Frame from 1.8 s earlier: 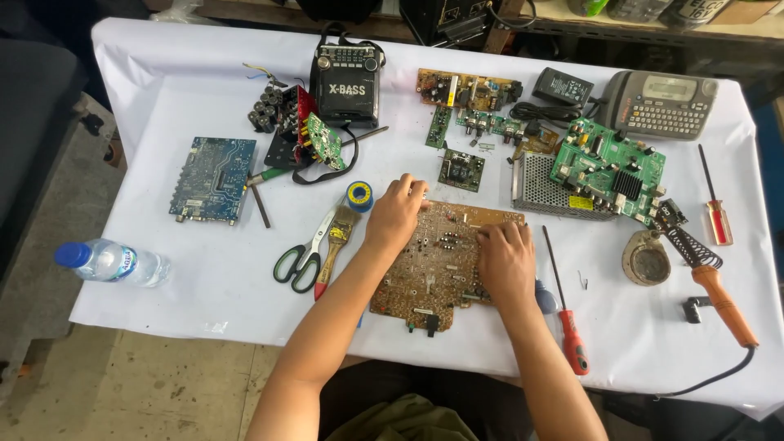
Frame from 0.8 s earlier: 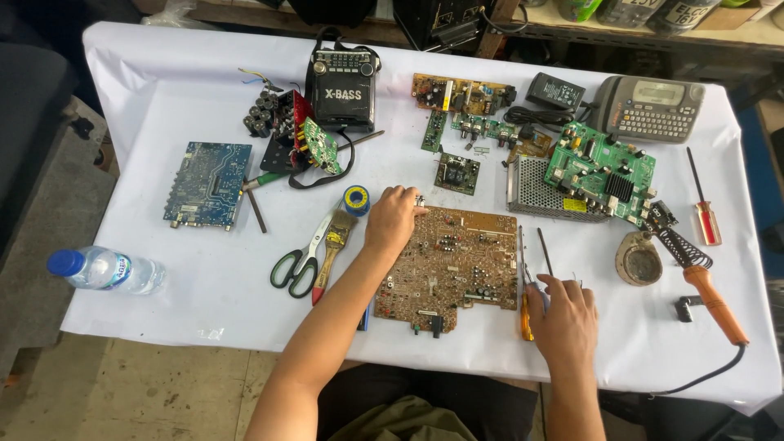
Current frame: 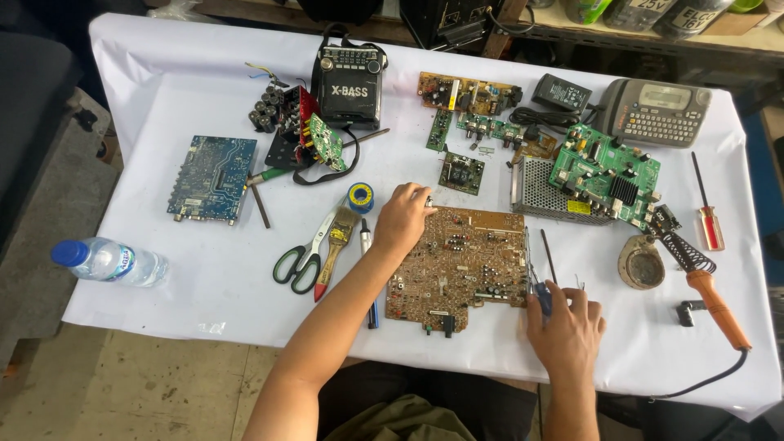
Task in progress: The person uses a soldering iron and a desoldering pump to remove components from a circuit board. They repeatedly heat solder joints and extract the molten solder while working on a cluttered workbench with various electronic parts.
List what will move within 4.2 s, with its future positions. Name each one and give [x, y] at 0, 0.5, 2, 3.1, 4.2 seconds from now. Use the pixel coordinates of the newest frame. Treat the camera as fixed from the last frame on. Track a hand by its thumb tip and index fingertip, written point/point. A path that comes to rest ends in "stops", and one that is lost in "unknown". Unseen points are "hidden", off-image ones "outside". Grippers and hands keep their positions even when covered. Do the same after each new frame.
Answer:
orange-handled screwdriver: [527, 307] [519, 317] [417, 216] [389, 211] [385, 216]
blue-handled screwdriver: [540, 292] [534, 291] [472, 241] [461, 229] [472, 227]
left hand: [431, 208]/[431, 190] [441, 205]/[437, 189] [418, 233]/[421, 213] [408, 203]/[402, 200] [407, 211]/[407, 221]
right hand: [531, 300]/[550, 286] [516, 300]/[544, 289] [461, 225]/[456, 234] [453, 238]/[447, 204] [451, 227]/[467, 215]

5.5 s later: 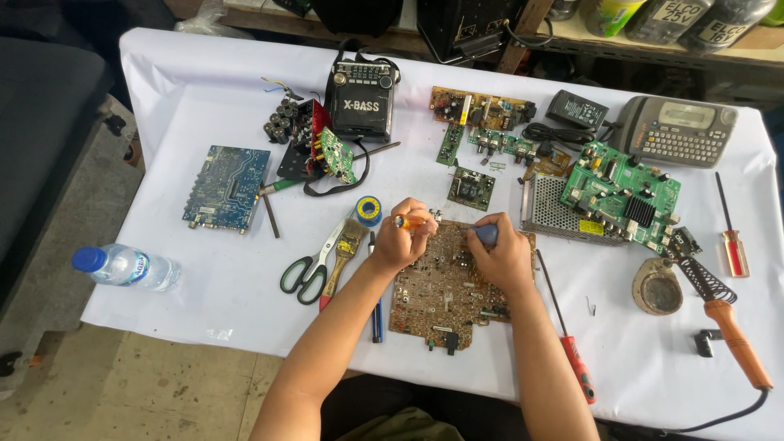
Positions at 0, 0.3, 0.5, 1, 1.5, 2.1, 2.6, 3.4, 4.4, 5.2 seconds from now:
orange-handled screwdriver: [414, 223] [424, 224] [422, 223] [411, 219] [411, 223] [415, 224] [413, 222] [410, 221] [427, 230] [440, 231]
blue-handled screwdriver: [483, 233] [481, 232] [481, 233] [497, 222] [469, 232] [475, 232] [489, 226] [506, 222] [497, 223] [488, 217]
left hand: [433, 223]/[425, 207] [441, 226]/[432, 209] [439, 227]/[433, 209] [421, 221]/[427, 222] [425, 220]/[425, 211] [429, 223]/[428, 216] [428, 222]/[427, 216] [428, 219]/[426, 215] [443, 238]/[441, 221] [454, 244]/[442, 209]
right hand: [471, 231]/[481, 227] [469, 234]/[479, 227] [470, 233]/[480, 227] [485, 220]/[497, 215] [459, 238]/[468, 227] [466, 236]/[474, 226] [475, 226]/[491, 217] [490, 216]/[505, 217] [477, 218]/[494, 216] [472, 218]/[488, 204]

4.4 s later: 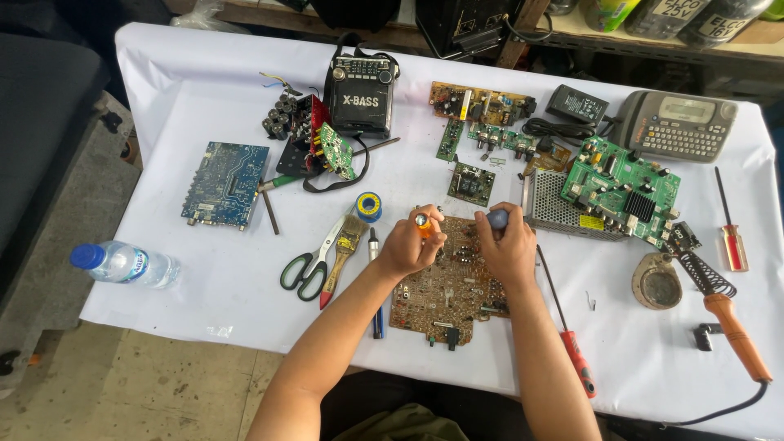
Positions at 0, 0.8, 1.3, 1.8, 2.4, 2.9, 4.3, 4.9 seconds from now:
orange-handled screwdriver: [426, 228] [439, 229] [442, 236] [448, 231] [440, 238] [438, 235] [448, 244] [446, 244]
blue-handled screwdriver: [496, 220] [487, 215] [474, 210] stops
left hand: [442, 236]/[440, 219] [453, 242]/[441, 207] [453, 249]/[450, 226] [456, 241]/[457, 219] [443, 247]/[447, 234] [444, 245]/[448, 234] [458, 256]/[458, 232] [459, 251]/[455, 232]
right hand: [476, 216]/[493, 213] [471, 216]/[487, 202] [475, 215]/[475, 196] [469, 213]/[478, 204] [470, 217]/[484, 203] [471, 215]/[485, 200] [477, 214]/[485, 203] [474, 216]/[479, 196]

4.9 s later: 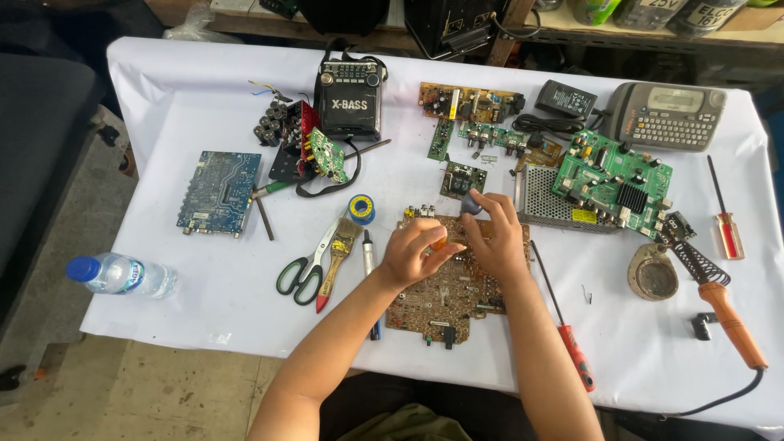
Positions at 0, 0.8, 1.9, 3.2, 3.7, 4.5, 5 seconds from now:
orange-handled screwdriver: [437, 243] [433, 230] [437, 234] [441, 222] [435, 226] [427, 234] [426, 232]
blue-handled screwdriver: [469, 206] [471, 205] [470, 205] [485, 209] [486, 203] [484, 216] [483, 214]
left hand: [451, 249]/[445, 230] [442, 241]/[440, 224] [451, 238]/[451, 220] [440, 233]/[447, 216] [434, 235]/[440, 216] [438, 242]/[416, 220] [439, 239]/[425, 219]
right hand: [465, 214]/[469, 194] [466, 214]/[479, 198] [467, 212]/[476, 198] [485, 206]/[486, 189] [487, 207]/[489, 191] [476, 218]/[477, 204] [475, 221]/[483, 201]

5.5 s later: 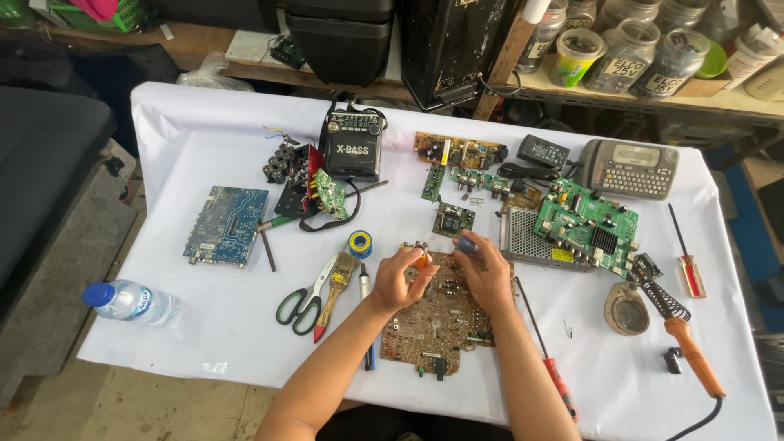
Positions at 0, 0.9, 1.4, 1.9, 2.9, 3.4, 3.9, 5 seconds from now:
orange-handled screwdriver: [421, 261] [431, 265] [435, 265] [398, 245] [426, 263] [429, 264] stops
left hand: [435, 268]/[425, 252] [437, 274]/[434, 255] [438, 273]/[444, 252] [406, 250]/[393, 234] [437, 273]/[432, 254] [443, 272]/[431, 252] [441, 272]/[439, 250] [441, 278]/[435, 261]

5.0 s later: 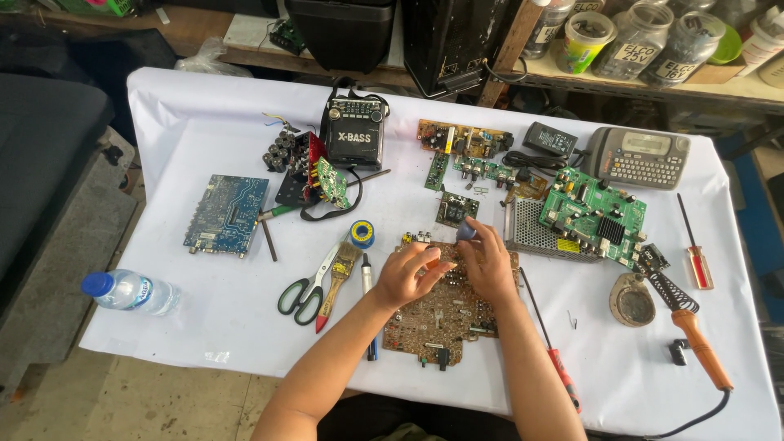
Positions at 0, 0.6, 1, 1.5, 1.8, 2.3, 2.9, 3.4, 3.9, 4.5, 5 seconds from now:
blue-handled screwdriver: [466, 232] [481, 227] [478, 229] [475, 232] [483, 233] [501, 245] [507, 259] hidden hidden hidden hidden
right hand: [464, 243]/[469, 220] [480, 236]/[487, 216] [475, 237]/[481, 218] [472, 237]/[475, 219] [472, 236]/[485, 223] [488, 242]/[491, 235] [499, 258]/[499, 251] [449, 287]/[455, 267] [452, 278]/[455, 264] stops

